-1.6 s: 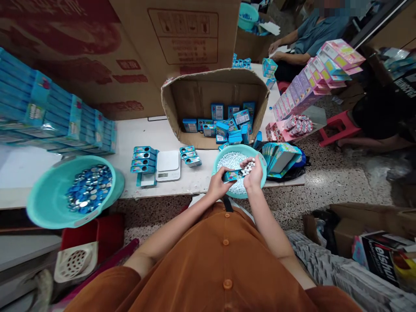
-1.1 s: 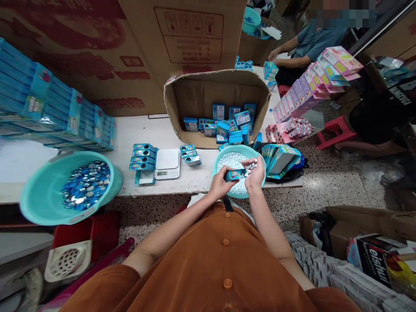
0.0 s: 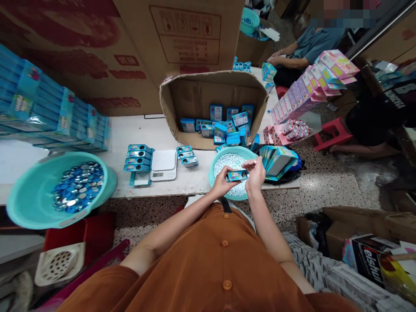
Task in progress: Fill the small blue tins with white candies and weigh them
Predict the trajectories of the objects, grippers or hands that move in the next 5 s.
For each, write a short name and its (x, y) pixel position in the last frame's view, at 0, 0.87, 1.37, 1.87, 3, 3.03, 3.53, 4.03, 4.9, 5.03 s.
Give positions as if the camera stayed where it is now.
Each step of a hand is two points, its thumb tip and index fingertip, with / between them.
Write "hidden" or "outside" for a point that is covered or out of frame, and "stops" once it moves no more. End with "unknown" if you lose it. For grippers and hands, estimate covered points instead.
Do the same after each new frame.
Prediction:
small blue tin: (237, 175) (194, 177) (181, 175) hidden hidden hidden hidden (191, 164) stops
small blue tin: hidden hidden hidden hidden (229, 135) (226, 134) (224, 150) (222, 170) (230, 175) (230, 175)
left hand: (242, 181)/(236, 172) (198, 180)/(192, 175) (184, 176)/(175, 179) unknown
right hand: (265, 156)/(253, 163) (251, 167)/(246, 174) (236, 173)/(235, 180) (237, 175)/(236, 181) (239, 177)/(243, 172) (239, 176)/(243, 172) (229, 174)/(233, 172) (231, 171)/(228, 175) (252, 158)/(248, 164) (253, 158)/(248, 165)

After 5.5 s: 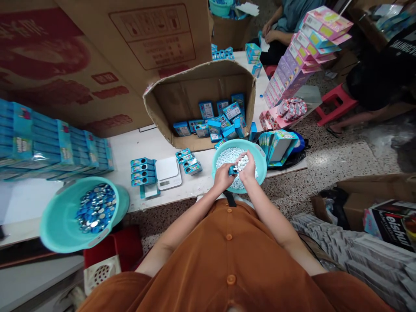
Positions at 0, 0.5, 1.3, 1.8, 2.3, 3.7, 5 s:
left hand: (235, 175)/(236, 165) (235, 174)/(235, 164) (236, 172)/(237, 162) (238, 172)/(237, 162) (239, 171)/(240, 162) (235, 169)/(230, 160) (228, 173)/(227, 164)
right hand: (249, 149)/(244, 156) (247, 149)/(242, 156) (251, 145)/(245, 152) (249, 145)/(242, 153) (251, 144)/(243, 151) (264, 144)/(256, 149) (248, 150)/(247, 154)

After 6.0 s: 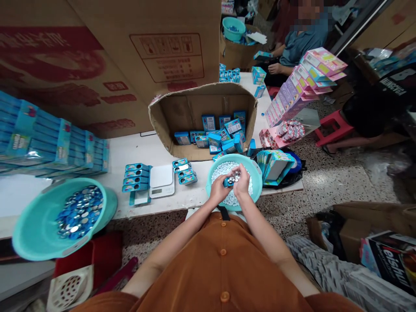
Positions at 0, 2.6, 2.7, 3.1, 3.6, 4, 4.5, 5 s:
small blue tin: (229, 181) hidden (220, 182) (225, 185) (230, 186) stops

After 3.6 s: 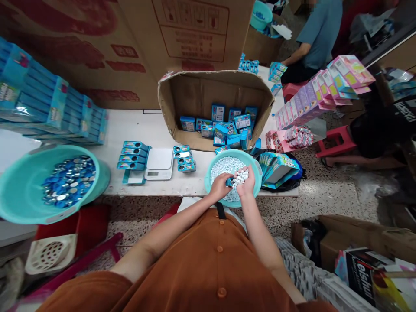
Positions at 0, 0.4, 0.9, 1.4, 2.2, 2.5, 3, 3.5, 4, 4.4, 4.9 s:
small blue tin: (229, 182) (232, 181) (232, 181) (233, 183) (235, 182) (233, 184) (231, 183) (233, 185) (233, 183) (196, 185) (190, 176)
handful of white candies: (240, 177) (242, 176) (242, 178) (244, 179) (250, 179) (246, 179) (240, 177) (238, 183) hidden hidden hidden
left hand: (231, 186)/(235, 178) (233, 185)/(236, 177) (234, 186)/(236, 177) (236, 187)/(238, 178) (237, 189)/(236, 178) (237, 188)/(238, 180) (233, 187)/(238, 179) (235, 189)/(238, 179) (234, 189)/(236, 179) (201, 189)/(196, 181) (186, 181)/(187, 174)
right hand: (250, 165)/(245, 171) (252, 165)/(246, 173) (253, 167)/(244, 173) (255, 168)/(247, 175) (266, 169)/(255, 177) (259, 168)/(249, 175) (253, 166)/(244, 174) (253, 169)/(243, 176) (258, 169)/(249, 176) (244, 177)/(241, 179) (233, 185)/(232, 186)

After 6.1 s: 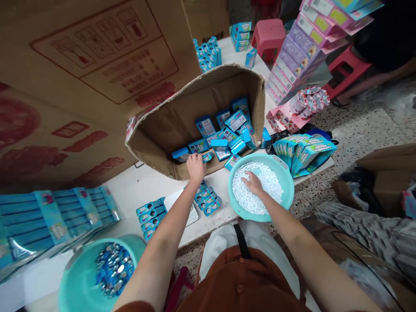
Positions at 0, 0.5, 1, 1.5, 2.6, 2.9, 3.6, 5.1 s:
small blue tin: (205, 158) (217, 190) (237, 203) (259, 201) (262, 197) stops
handful of white candies: hidden hidden hidden (276, 190) (279, 195) (279, 198) (278, 199) hidden
left hand: (204, 163)/(203, 156) (223, 196)/(212, 190) (244, 210)/(234, 203) (262, 208)/(260, 199) (271, 205)/(269, 195) (271, 204)/(269, 195) (272, 204)/(269, 194) (270, 206)/(267, 195)
right hand: (244, 178)/(245, 174) (244, 197)/(245, 193) unknown

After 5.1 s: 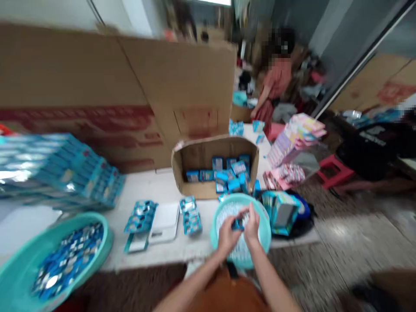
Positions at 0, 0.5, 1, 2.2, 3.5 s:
small blue tin: (238, 224) hidden hidden (232, 217) (230, 219)

